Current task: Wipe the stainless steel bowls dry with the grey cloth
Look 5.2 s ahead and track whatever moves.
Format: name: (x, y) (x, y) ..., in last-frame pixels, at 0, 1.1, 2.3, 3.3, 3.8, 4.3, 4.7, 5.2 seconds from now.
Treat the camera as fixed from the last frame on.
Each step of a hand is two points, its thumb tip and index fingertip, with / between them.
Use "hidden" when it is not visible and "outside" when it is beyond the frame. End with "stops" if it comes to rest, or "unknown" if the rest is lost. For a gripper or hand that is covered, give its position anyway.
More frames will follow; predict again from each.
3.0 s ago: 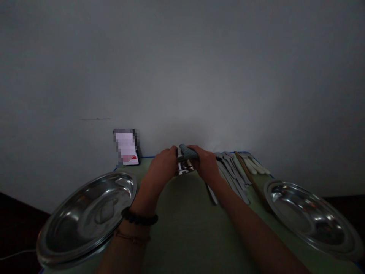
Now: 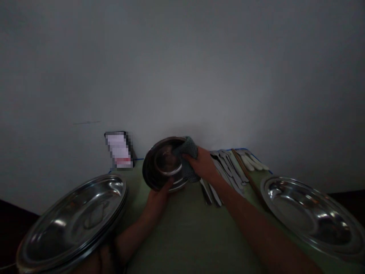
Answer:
small stainless steel bowl: (168, 164) (171, 169) (178, 175) (176, 170) (175, 173) (176, 173) (175, 167) (175, 170)
grey cloth: (188, 156) (188, 152) (195, 172) (194, 175) stops
right hand: (183, 154)/(184, 152) (186, 153)/(186, 153) (194, 166)/(193, 170) (192, 167)/(192, 172) (192, 168)/(191, 170) (194, 166)/(193, 165) (191, 168)/(192, 170) (191, 168)/(191, 171)

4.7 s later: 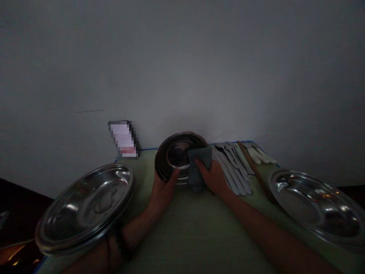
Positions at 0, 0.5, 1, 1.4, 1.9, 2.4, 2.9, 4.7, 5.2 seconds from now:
small stainless steel bowl: (180, 158) (180, 161) (181, 159) (181, 161) (182, 161) (184, 160) (189, 162) (180, 159) (186, 163)
left hand: (177, 167)/(169, 156) (172, 165)/(175, 161) (179, 170)/(178, 164) (175, 168)/(175, 163) (174, 169)/(172, 160) (175, 170)/(175, 162) unknown

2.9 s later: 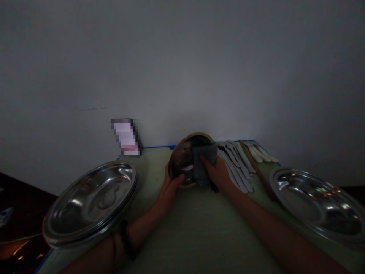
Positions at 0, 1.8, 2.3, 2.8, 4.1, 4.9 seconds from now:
small stainless steel bowl: (191, 160) (182, 157) (188, 161) (188, 163) (189, 158) (186, 163)

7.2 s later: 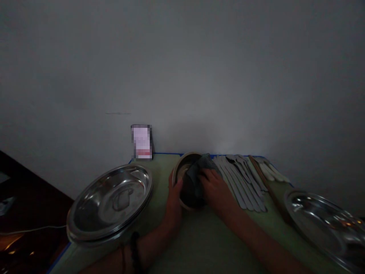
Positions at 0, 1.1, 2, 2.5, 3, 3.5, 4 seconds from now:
small stainless steel bowl: (191, 180) (195, 180) (198, 179) (203, 186) (208, 192) (198, 179) (195, 176)
grey cloth: (197, 177) (188, 197) (191, 194) (209, 168) (211, 167) (216, 169) (214, 175)
left hand: (180, 175)/(183, 169) (174, 170)/(188, 175) (177, 172)/(188, 176) unknown
right hand: (204, 181)/(197, 177) (188, 206)/(179, 188) (188, 208)/(179, 186) (205, 184)/(203, 164) (215, 168)/(211, 156) (213, 166)/(218, 173) (211, 169)/(216, 174)

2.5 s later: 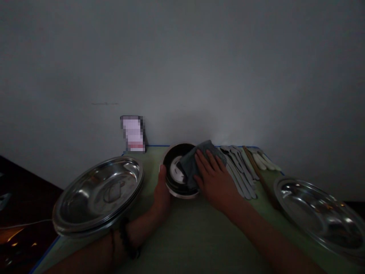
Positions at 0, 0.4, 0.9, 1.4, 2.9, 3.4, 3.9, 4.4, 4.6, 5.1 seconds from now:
small stainless steel bowl: (193, 178) (197, 184) (188, 171) (186, 168) (187, 134) (169, 124) (171, 134) (177, 138) (183, 146) (191, 153)
grey cloth: (200, 160) (201, 159) (207, 161) (204, 166) (197, 120) (194, 122) (196, 131) (199, 129) (203, 134) (200, 118)
right hand: (196, 176)/(194, 156) (205, 160)/(201, 148) (203, 158)/(209, 165) (202, 160)/(207, 165) (194, 121)/(198, 120) (189, 122)/(198, 125) (192, 131)/(199, 134) (195, 127)/(204, 131) (202, 130)/(208, 134) (201, 125)/(202, 122)

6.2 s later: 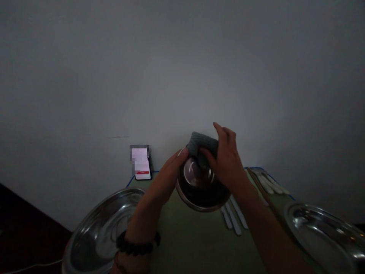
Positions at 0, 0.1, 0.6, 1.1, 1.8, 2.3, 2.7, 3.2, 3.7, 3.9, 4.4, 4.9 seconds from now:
small stainless steel bowl: (202, 180) (201, 174) (195, 172) (201, 190) (193, 153) (201, 172) (191, 174) (186, 140) (198, 167) (197, 160) (184, 154) (183, 154)
grey cloth: (201, 146) (204, 144) (203, 148) (205, 159) (216, 143) (213, 146) (204, 150) (205, 151) (211, 140) (211, 136) (206, 138) (184, 154)
left hand: (188, 149)/(197, 149) (184, 148)/(194, 150) (184, 147)/(192, 146) (195, 155)/(201, 157) (172, 142)/(180, 129) (192, 168)/(195, 149) (182, 157)/(187, 156) (179, 141)/(175, 134) (186, 156)/(196, 157) (178, 145)/(194, 149) (172, 143)/(183, 146) (170, 141)/(183, 145)
right hand: (205, 147)/(211, 130) (206, 145)/(210, 130) (201, 154)/(203, 135) (207, 165)/(198, 150) (208, 138)/(213, 140) (210, 151)/(212, 148) (198, 148)/(207, 153) (201, 144)/(202, 148) (208, 144)/(212, 131) (213, 139)/(215, 122) (214, 138)/(209, 125) (189, 155)/(185, 144)

